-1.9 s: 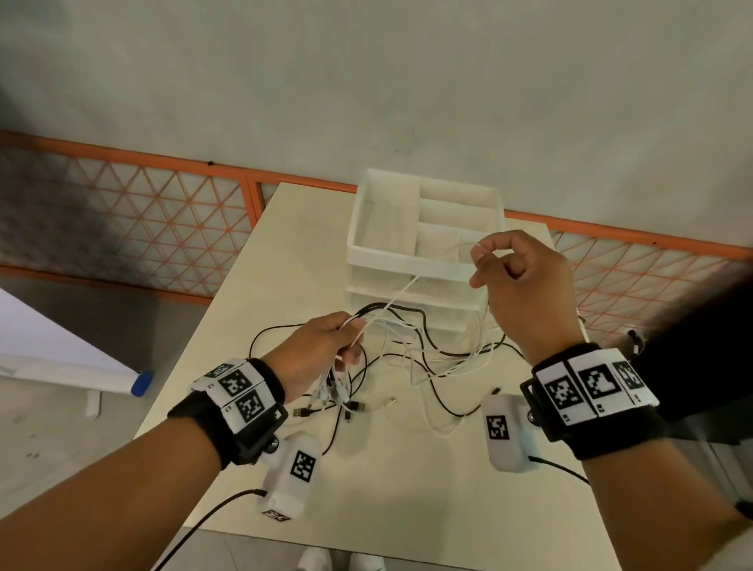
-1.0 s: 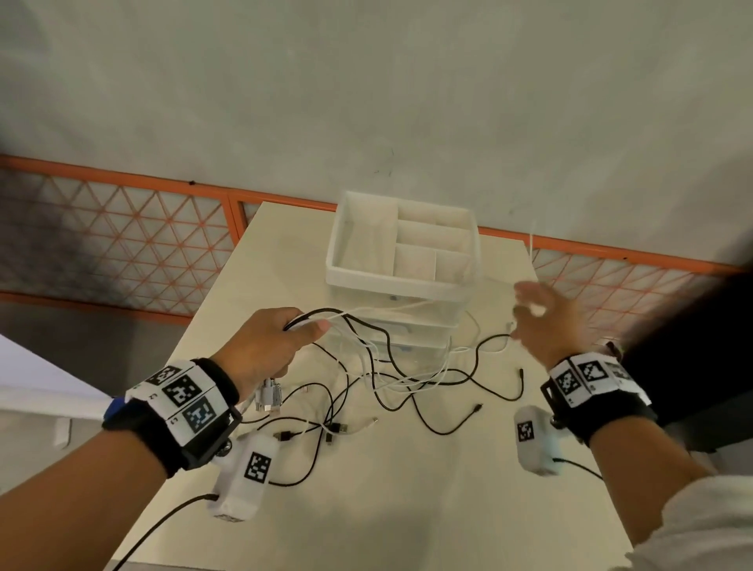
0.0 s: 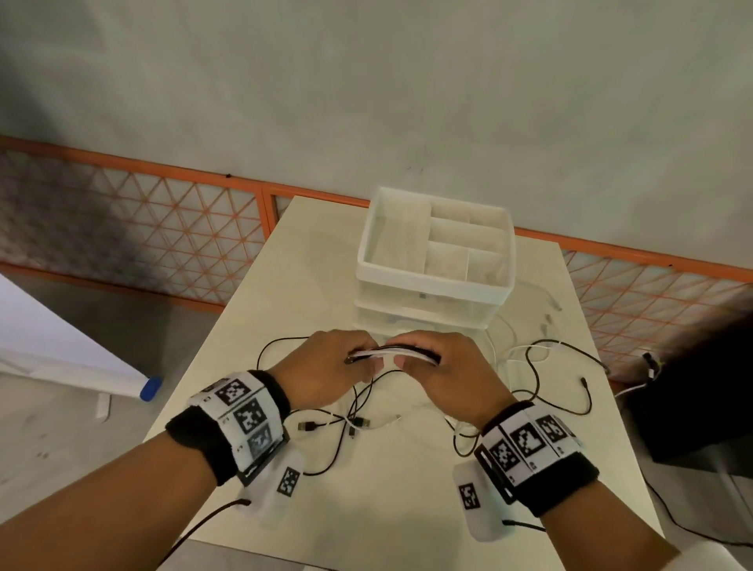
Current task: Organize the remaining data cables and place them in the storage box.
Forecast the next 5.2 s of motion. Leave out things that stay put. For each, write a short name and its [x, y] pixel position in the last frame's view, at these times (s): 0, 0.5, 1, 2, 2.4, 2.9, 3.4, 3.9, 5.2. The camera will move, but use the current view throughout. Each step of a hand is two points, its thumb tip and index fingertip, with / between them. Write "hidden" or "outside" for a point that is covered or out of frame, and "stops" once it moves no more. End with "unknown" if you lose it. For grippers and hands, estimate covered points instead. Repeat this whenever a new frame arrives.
bundle of black and white data cables: [394, 352] [398, 355] [395, 363] [403, 369] [392, 351] [360, 327] [403, 337] [412, 303] [422, 344]
left hand: [377, 362]/[375, 369] [381, 317]/[395, 354] [374, 336]/[367, 361] [349, 359]/[347, 385] [348, 333]/[334, 357] [330, 331]/[317, 345] [344, 326]/[340, 342] [405, 300]/[403, 316] [409, 322]/[410, 357]
right hand: [398, 356]/[382, 345] [389, 362]/[394, 364] [400, 372]/[405, 380] [473, 388]/[468, 366] [352, 429]/[335, 405] [380, 363]/[368, 357] [567, 279]/[561, 276] [417, 314]/[416, 326] [398, 369]/[403, 330]

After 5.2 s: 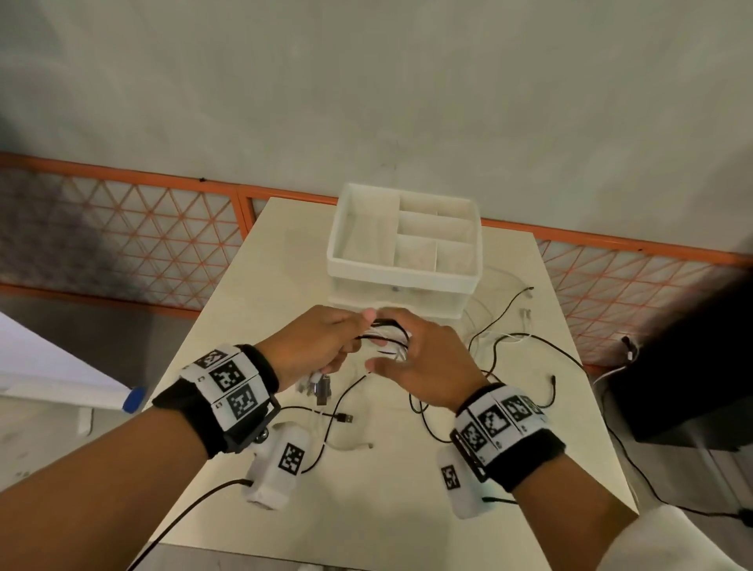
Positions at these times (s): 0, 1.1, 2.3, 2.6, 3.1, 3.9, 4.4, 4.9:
bundle of black and white data cables: [391, 334] [366, 361] [372, 333] [385, 328] [378, 327] [379, 326] [395, 329] [400, 367]
left hand: [375, 313]/[378, 348] [308, 362]/[293, 385] [329, 331]/[331, 354] [344, 317]/[338, 346] [324, 289]/[299, 313] [331, 284]/[323, 315] [336, 312]/[343, 346] [333, 347]/[316, 372]
right hand: [369, 360]/[373, 323] [346, 468]/[347, 462] [408, 272]/[399, 278] [453, 250]/[445, 255] [505, 276]/[501, 301] [461, 347]/[467, 319] [446, 340]/[443, 338] [348, 491]/[354, 468]

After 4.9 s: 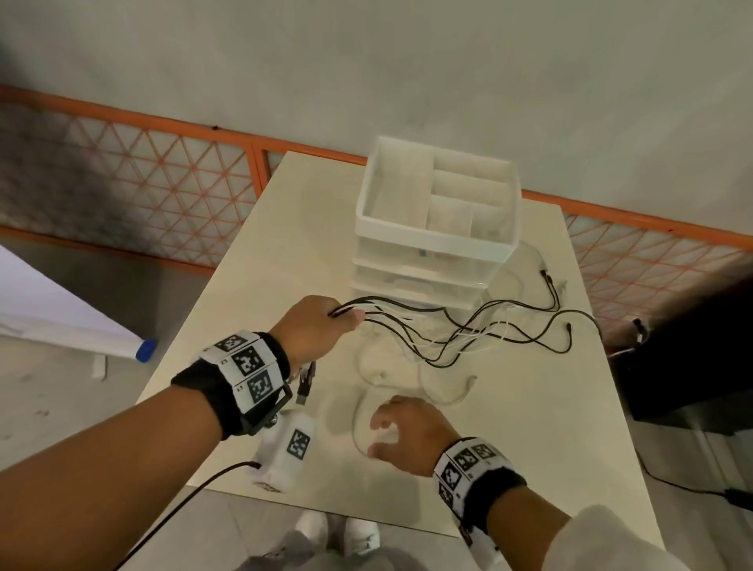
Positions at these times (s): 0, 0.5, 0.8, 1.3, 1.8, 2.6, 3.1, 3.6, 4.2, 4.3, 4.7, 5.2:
bundle of black and white data cables: [429, 333] [419, 331] [385, 295] [411, 279] [407, 294] [419, 284] [435, 275] [434, 286] [434, 290] [434, 290] [440, 287] [433, 282]
left hand: [360, 309]/[342, 333] [357, 324]/[354, 341] [381, 300]/[377, 319] [360, 230]/[344, 251] [356, 247]/[336, 271] [399, 322]/[391, 317] [414, 262]/[417, 267] [436, 226]/[444, 267] [406, 249]/[409, 270] [408, 248]/[414, 269] [415, 245]/[417, 267] [420, 246]/[426, 268]
right hand: [366, 449]/[372, 428] [370, 395]/[367, 400] [395, 309]/[396, 320] [513, 331]/[513, 341] [580, 223]/[577, 233] [437, 282]/[428, 269] [439, 284]/[424, 263] [404, 294]/[406, 234] [422, 299]/[417, 289] [419, 295]/[415, 283] [421, 282]/[423, 281] [407, 279]/[433, 267]

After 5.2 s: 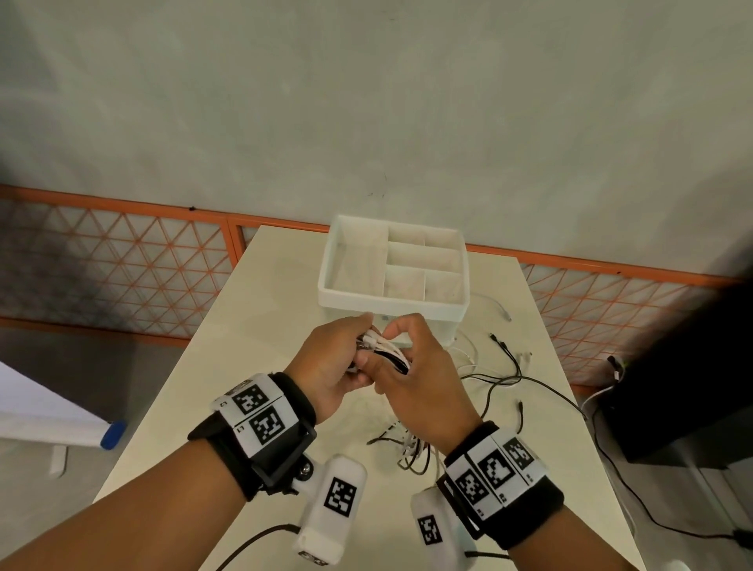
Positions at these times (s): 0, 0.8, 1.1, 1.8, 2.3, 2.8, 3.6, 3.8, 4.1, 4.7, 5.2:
bundle of black and white data cables: [386, 351] [394, 343] [397, 317] [404, 323] [386, 307] [393, 318] [392, 322] [397, 316] [409, 303] [395, 315] [391, 321]
left hand: [373, 317]/[379, 337] [399, 293]/[402, 327] [389, 273]/[368, 331] [387, 266]/[348, 297] [304, 221]/[300, 254] [314, 229]/[286, 262] [373, 254]/[343, 288] [384, 255]/[377, 284] [353, 251]/[357, 278] [315, 218]/[317, 238] [304, 214]/[311, 238]
right hand: [361, 351]/[384, 337] [371, 345]/[367, 343] [400, 333]/[414, 334] [406, 379]/[421, 385] [445, 353]/[470, 385] [480, 356]/[527, 323] [413, 330]/[425, 280] [402, 315]/[411, 315] [457, 323]/[462, 324] [509, 372]/[502, 373] [511, 401]/[498, 387]

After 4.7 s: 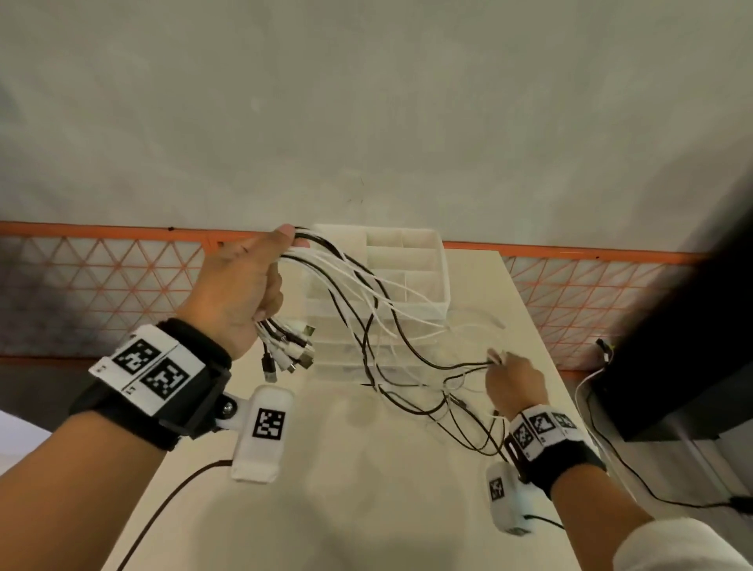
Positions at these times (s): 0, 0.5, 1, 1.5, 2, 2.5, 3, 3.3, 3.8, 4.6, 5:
bundle of black and white data cables: [376, 318] [373, 324] [387, 359] [379, 314] [365, 330] [369, 292] [392, 313] [386, 328] [389, 258] [360, 271] [355, 280]
left hand: [286, 229]/[290, 249] [276, 227]/[284, 250] [310, 265]/[322, 282] [260, 236]/[275, 251] [312, 235]/[334, 257] [282, 251]/[301, 276] [269, 329]/[285, 344] [310, 316]/[341, 363] [362, 229]/[366, 270] [319, 214]/[290, 253] [332, 231]/[335, 278]
right hand: [495, 364]/[488, 365] [499, 392]/[486, 380] [485, 318]/[483, 306] [512, 378]/[513, 374] [428, 345]/[452, 280] [427, 328]/[418, 332] [487, 301]/[475, 290] [442, 284]/[425, 278] [439, 318]/[465, 335] [465, 385]/[460, 387] [473, 401]/[482, 365]

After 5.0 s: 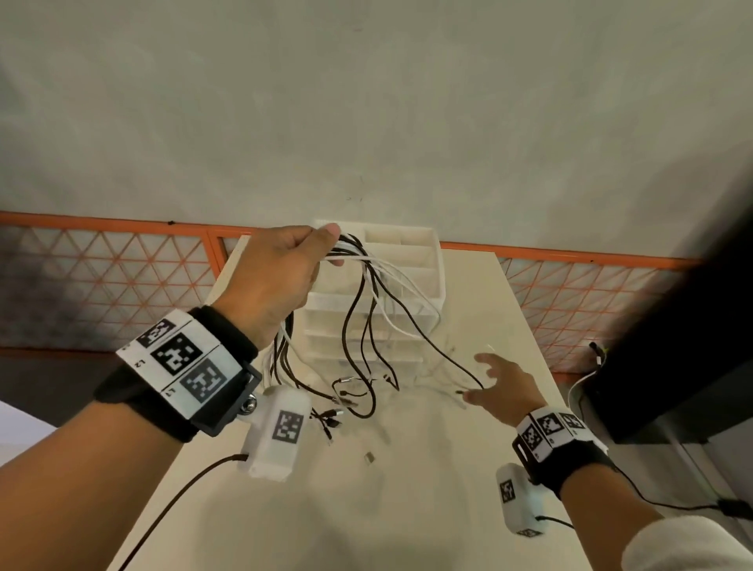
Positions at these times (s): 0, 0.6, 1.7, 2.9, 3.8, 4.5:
bundle of black and white data cables: [353, 271] [394, 299] [412, 293] [399, 330] [381, 333] [410, 338]
left hand: [332, 224]/[334, 268] [385, 327]/[350, 344] [321, 299]/[320, 329] [305, 286]/[304, 319] [367, 359]/[364, 356] [344, 300]/[375, 344]
right hand: [466, 395]/[475, 361] [419, 296]/[433, 309] [499, 263]/[499, 259] [486, 344]/[480, 334] [385, 340]/[375, 325] [409, 323]/[397, 327]

